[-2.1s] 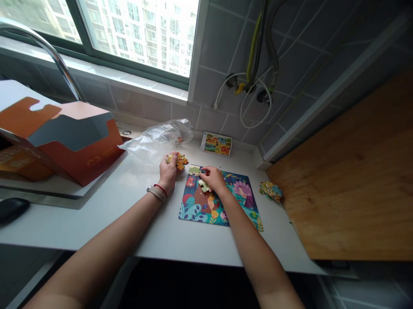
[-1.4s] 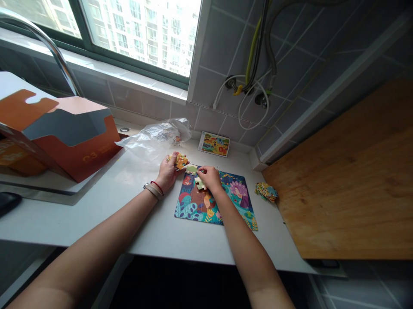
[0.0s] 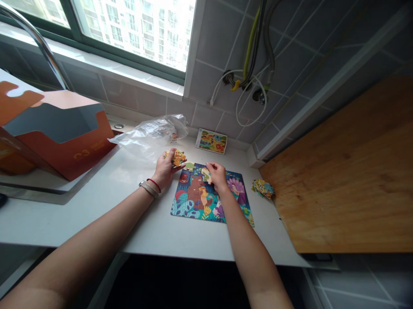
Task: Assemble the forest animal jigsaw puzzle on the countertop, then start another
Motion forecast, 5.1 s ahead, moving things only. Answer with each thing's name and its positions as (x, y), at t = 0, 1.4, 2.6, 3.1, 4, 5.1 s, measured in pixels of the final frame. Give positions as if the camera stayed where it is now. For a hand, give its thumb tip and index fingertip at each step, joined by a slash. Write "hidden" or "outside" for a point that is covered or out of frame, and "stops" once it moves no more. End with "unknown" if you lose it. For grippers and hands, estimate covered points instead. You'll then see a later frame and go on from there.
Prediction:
handful of puzzle pieces: (177, 158) (207, 189) (204, 185) stops
green puzzle piece: (206, 175) (218, 189) stops
left hand: (176, 147)/(175, 151) (219, 196)/(214, 187) (216, 190)/(209, 183) stops
right hand: (206, 162)/(205, 165) (222, 186)/(219, 179) (219, 188)/(215, 182) (219, 188)/(214, 183) (219, 185)/(214, 180) (221, 196)/(215, 174)

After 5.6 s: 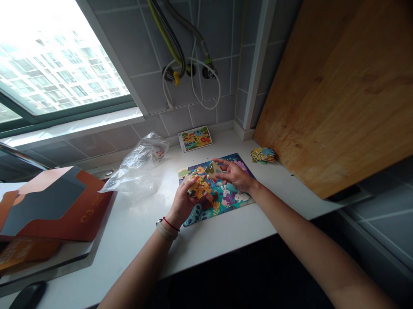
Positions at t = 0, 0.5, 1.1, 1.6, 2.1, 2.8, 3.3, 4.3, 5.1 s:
handful of puzzle pieces: (196, 183) (193, 182) (193, 182) (175, 176) (172, 176) (188, 179) (192, 182) (187, 179) (195, 181)
green puzzle piece: (214, 169) (213, 171) (209, 183) hidden hidden hidden hidden hidden hidden
left hand: (198, 180)/(199, 176) (205, 184)/(197, 175) (205, 183)/(198, 176) (176, 168)/(175, 169) (173, 167)/(173, 170) (194, 182)/(190, 171) (204, 187)/(198, 175) (191, 176)/(185, 171) (203, 185)/(194, 175)
right hand: (214, 177)/(210, 160) (215, 175)/(219, 173) (212, 186)/(214, 182) (212, 183)/(214, 175) (213, 180)/(217, 175) (215, 173)/(214, 166) (213, 171)/(215, 172) (210, 183)/(217, 182) (216, 171)/(217, 166)

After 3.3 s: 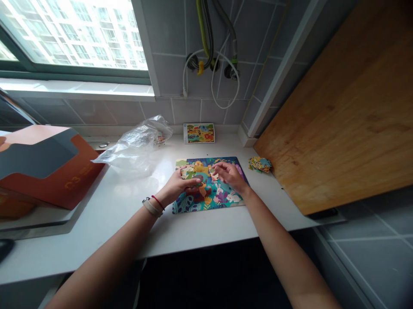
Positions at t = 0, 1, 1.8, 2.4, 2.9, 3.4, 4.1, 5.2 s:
handful of puzzle pieces: (190, 173) (186, 169) (193, 173) (197, 180) (195, 178) (194, 173) (195, 175) (192, 176)
cream puzzle piece with teal stripe: hidden hidden (195, 171) (202, 178) (205, 175) (213, 167) (212, 170) (224, 165)
left hand: (202, 180)/(197, 168) (192, 167)/(185, 161) (201, 179)/(193, 167) (198, 181)/(199, 170) (199, 175)/(197, 168) (200, 177)/(196, 163) (197, 176)/(197, 162) (202, 180)/(197, 169)
right hand: (214, 168)/(214, 169) (208, 178)/(214, 179) (215, 168)/(216, 164) (207, 177)/(209, 175) (209, 175)/(209, 168) (215, 168)/(216, 164) (213, 171)/(217, 167) (225, 161)/(230, 163)

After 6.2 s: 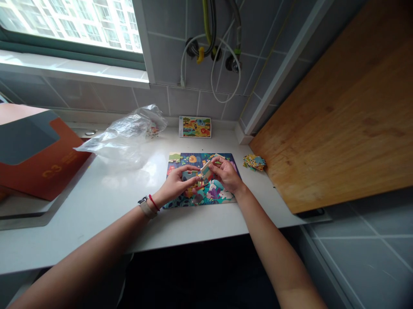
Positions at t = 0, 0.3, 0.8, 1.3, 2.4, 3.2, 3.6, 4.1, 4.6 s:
left hand: (201, 177)/(200, 172) (201, 177)/(198, 172) (197, 173)/(194, 166) (200, 175)/(194, 162) (204, 181)/(192, 185) (209, 187)/(204, 186) (209, 187)/(204, 186) (206, 182)/(194, 177) (209, 186)/(203, 176)
right hand: (210, 165)/(213, 164) (210, 165)/(214, 164) (218, 156)/(219, 155) (210, 165)/(209, 162) (213, 163)/(216, 159) (206, 169)/(210, 165) (205, 169)/(209, 166) (210, 164)/(210, 157) (207, 166)/(206, 163)

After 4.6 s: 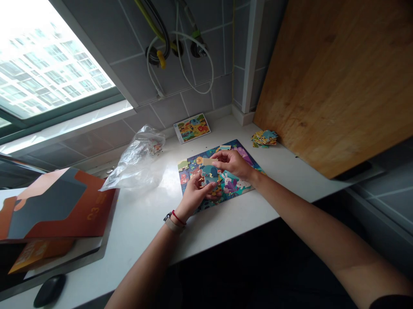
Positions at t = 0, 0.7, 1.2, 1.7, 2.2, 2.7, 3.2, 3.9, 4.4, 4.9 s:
blue puzzle piece with beige edge: (210, 169) (204, 171) (203, 172) (202, 169) (203, 168) (234, 172) (230, 173) stops
left hand: (220, 183)/(213, 173) (222, 185)/(212, 181) (220, 181)/(213, 177) (220, 180)/(214, 177) (220, 181)/(209, 178) (224, 191)/(223, 182) (235, 208)/(237, 204) (194, 177)/(194, 177) (212, 181)/(213, 178) (231, 181)/(233, 180)
right hand: (211, 164)/(210, 160) (206, 169)/(212, 164) (206, 170)/(214, 169) (203, 170)/(210, 168) (203, 168)/(211, 167) (232, 161)/(232, 163) (231, 166)/(229, 167) (265, 139)/(270, 129) (262, 142)/(265, 137) (258, 138)/(263, 136)

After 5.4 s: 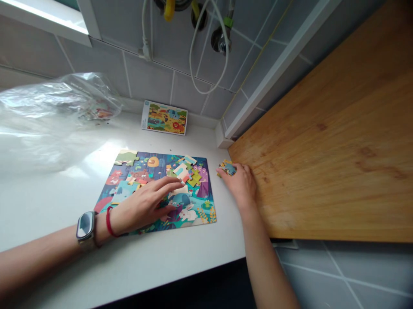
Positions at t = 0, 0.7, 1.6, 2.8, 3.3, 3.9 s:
blue and yellow elephant puzzle piece: (229, 169) (217, 175) (184, 205) (184, 209) (186, 202) (186, 202)
left hand: (175, 203)/(185, 187) (175, 203)/(183, 184) (172, 201)/(182, 197) (168, 207)/(180, 207) (166, 203)/(182, 200) (167, 205)/(179, 205)
right hand: (221, 168)/(231, 166) (213, 185)/(217, 168) (190, 219)/(187, 203) (191, 222)/(185, 210) (197, 208)/(193, 193) (196, 176)/(193, 165)

